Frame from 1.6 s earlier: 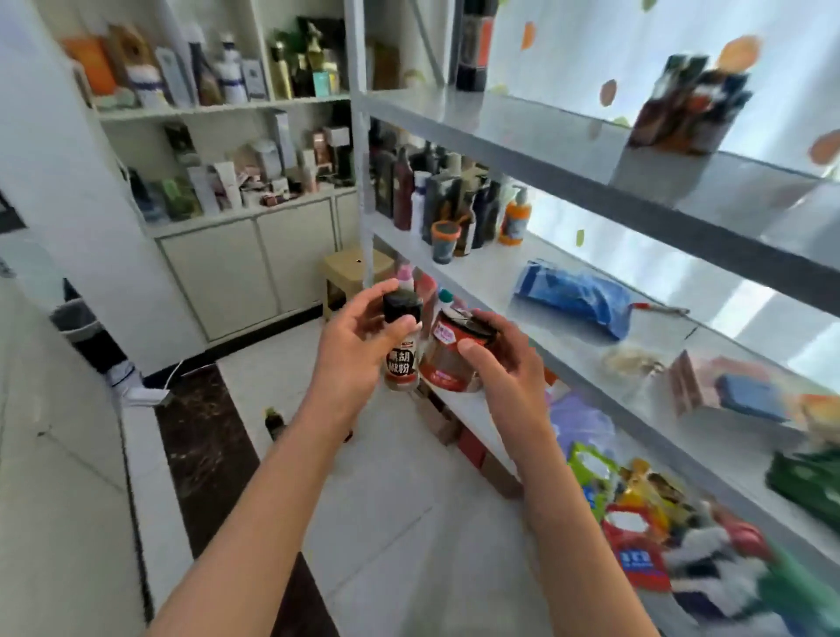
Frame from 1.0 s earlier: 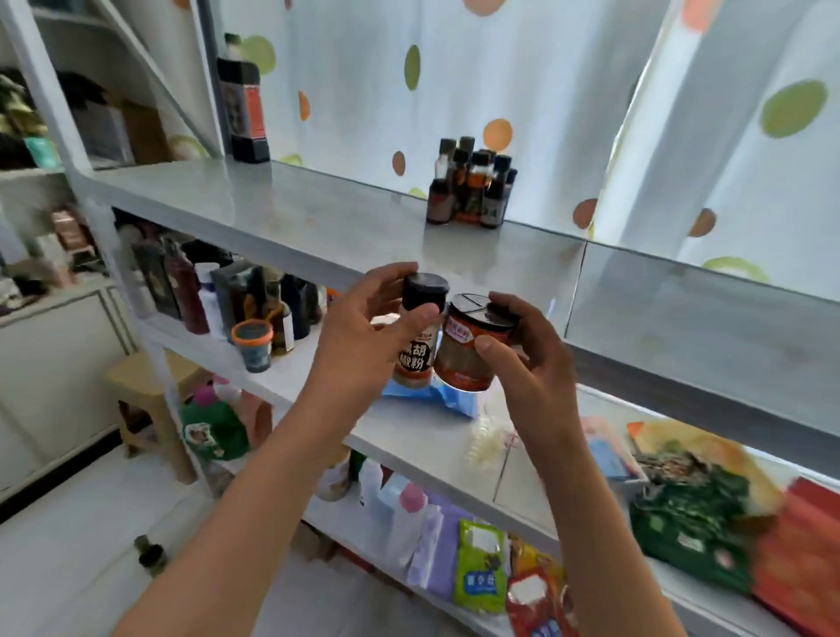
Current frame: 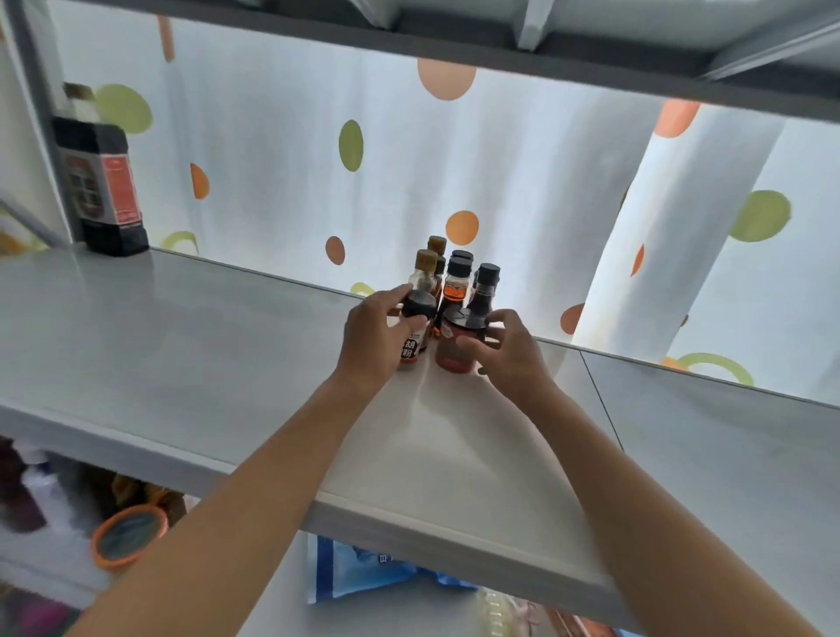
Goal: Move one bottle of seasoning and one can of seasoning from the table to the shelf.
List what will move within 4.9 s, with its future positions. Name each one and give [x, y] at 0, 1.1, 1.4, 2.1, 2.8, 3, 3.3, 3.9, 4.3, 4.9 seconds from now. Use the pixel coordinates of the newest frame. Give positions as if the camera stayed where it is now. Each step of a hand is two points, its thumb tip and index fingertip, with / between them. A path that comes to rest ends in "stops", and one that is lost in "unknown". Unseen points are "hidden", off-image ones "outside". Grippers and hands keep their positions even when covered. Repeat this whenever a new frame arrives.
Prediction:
left hand: [424, 320]/[414, 288] [423, 335]/[403, 305] [422, 334]/[404, 305] [372, 369]/[364, 359] outside/[347, 620] outside unknown
right hand: [459, 341]/[480, 323] [456, 354]/[481, 340] [469, 359]/[476, 349] [465, 379]/[458, 374] [424, 550]/[407, 489] outside unknown

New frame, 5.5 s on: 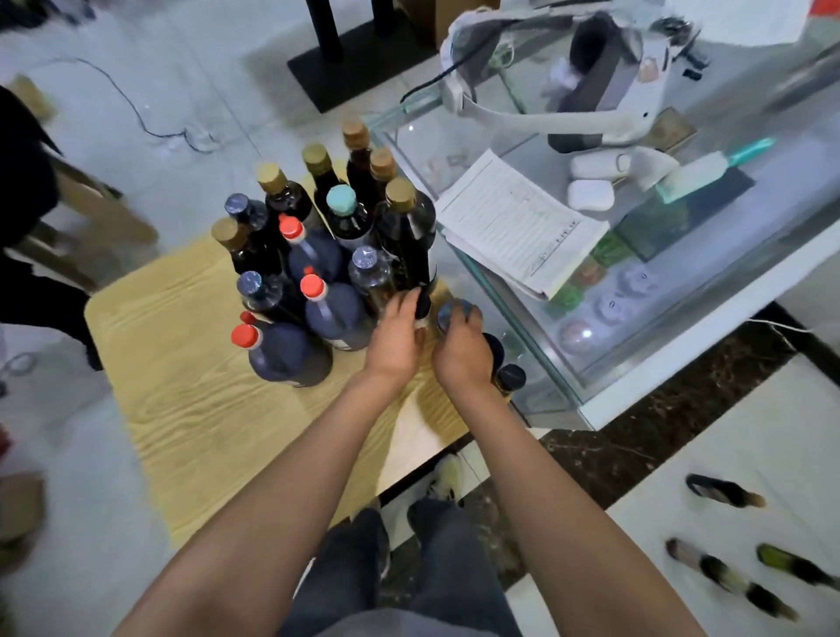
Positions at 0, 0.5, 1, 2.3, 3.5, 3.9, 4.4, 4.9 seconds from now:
white pepper shaker with black cap: [421, 307] [417, 325] [381, 365] hidden hidden hidden hidden hidden
blue seasoning can: [451, 315] [437, 330] [418, 365] hidden hidden hidden hidden hidden
left hand: [416, 331]/[414, 288] [399, 331]/[408, 301] [400, 374]/[376, 357] unknown
right hand: [451, 342]/[456, 305] [441, 346]/[447, 317] [402, 381]/[422, 348] unknown

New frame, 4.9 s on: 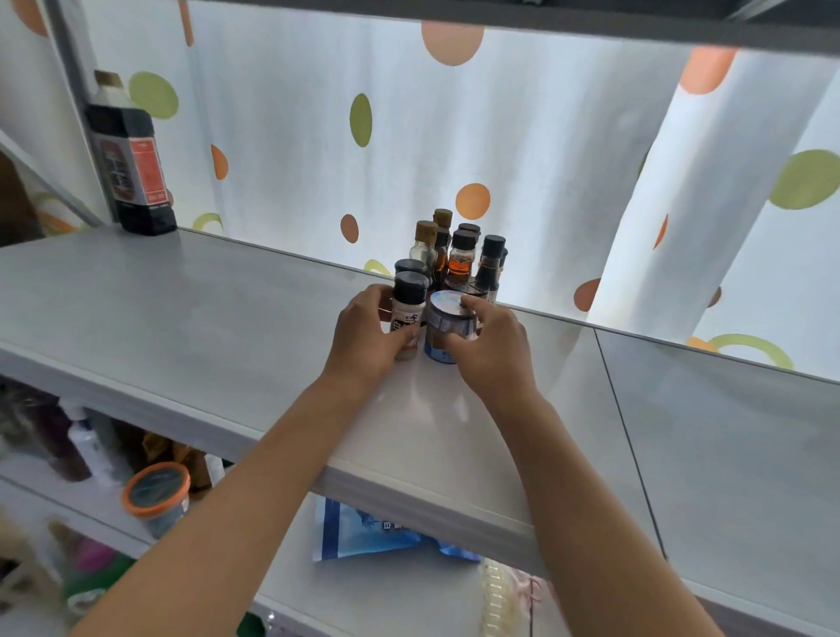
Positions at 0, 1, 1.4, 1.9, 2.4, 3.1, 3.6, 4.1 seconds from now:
left hand: [418, 328]/[397, 293] [402, 359]/[367, 317] [375, 409]/[360, 384] outside unknown
right hand: [446, 332]/[458, 292] [456, 342]/[490, 295] [424, 422]/[436, 380] outside unknown

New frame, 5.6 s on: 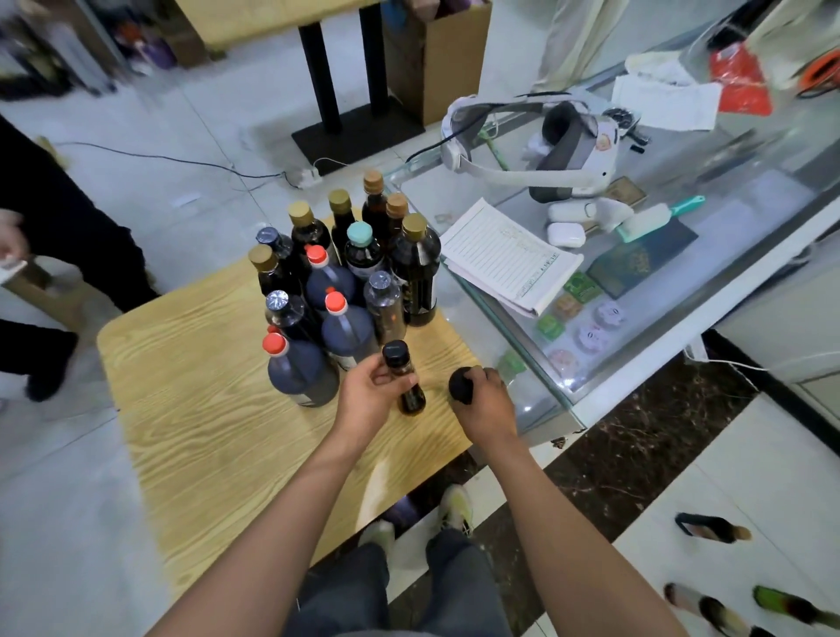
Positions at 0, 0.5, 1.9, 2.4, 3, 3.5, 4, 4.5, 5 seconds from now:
small amber seasoning bottle with black cap: [403, 377] [496, 385] hidden hidden hidden hidden hidden hidden hidden
green seasoning can with black lid: [463, 387] [544, 442] hidden hidden hidden hidden hidden hidden hidden
left hand: [416, 381]/[407, 363] [501, 388]/[507, 360] unknown
right hand: [453, 401]/[464, 378] [528, 450]/[561, 419] unknown

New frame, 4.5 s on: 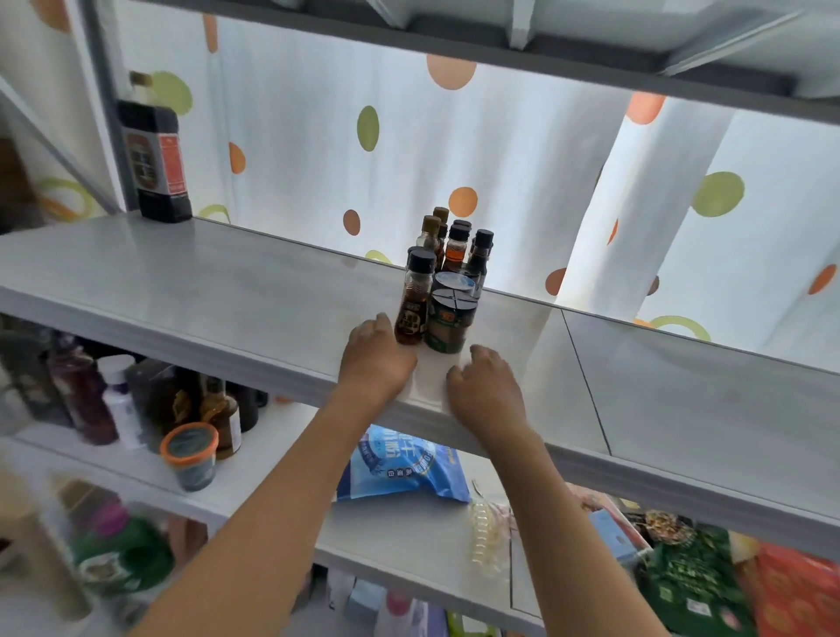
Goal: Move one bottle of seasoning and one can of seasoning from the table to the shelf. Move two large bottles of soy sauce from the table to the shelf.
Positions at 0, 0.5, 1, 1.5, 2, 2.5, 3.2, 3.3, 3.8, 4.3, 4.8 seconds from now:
left hand: [407, 351]/[383, 323] [383, 478]/[363, 438] outside unknown
right hand: [459, 369]/[470, 361] [447, 500]/[458, 440] outside unknown

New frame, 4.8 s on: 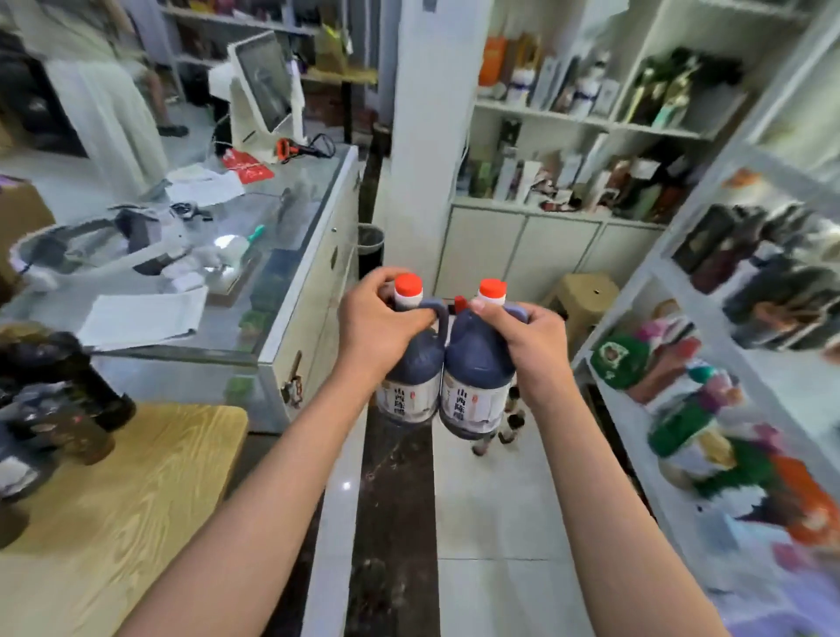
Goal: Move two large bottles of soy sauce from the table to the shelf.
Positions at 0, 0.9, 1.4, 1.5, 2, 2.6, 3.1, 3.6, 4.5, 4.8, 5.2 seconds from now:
large dark jug with red cap and handle: [409, 357] outside outside outside outside outside outside outside outside stops
large dark jug with red cap and handle: [478, 365] outside outside outside outside outside outside outside outside stops
left hand: [429, 314]/[417, 281] outside outside outside outside outside outside outside outside outside outside
right hand: [471, 302]/[495, 330] outside outside outside outside outside outside outside outside outside outside

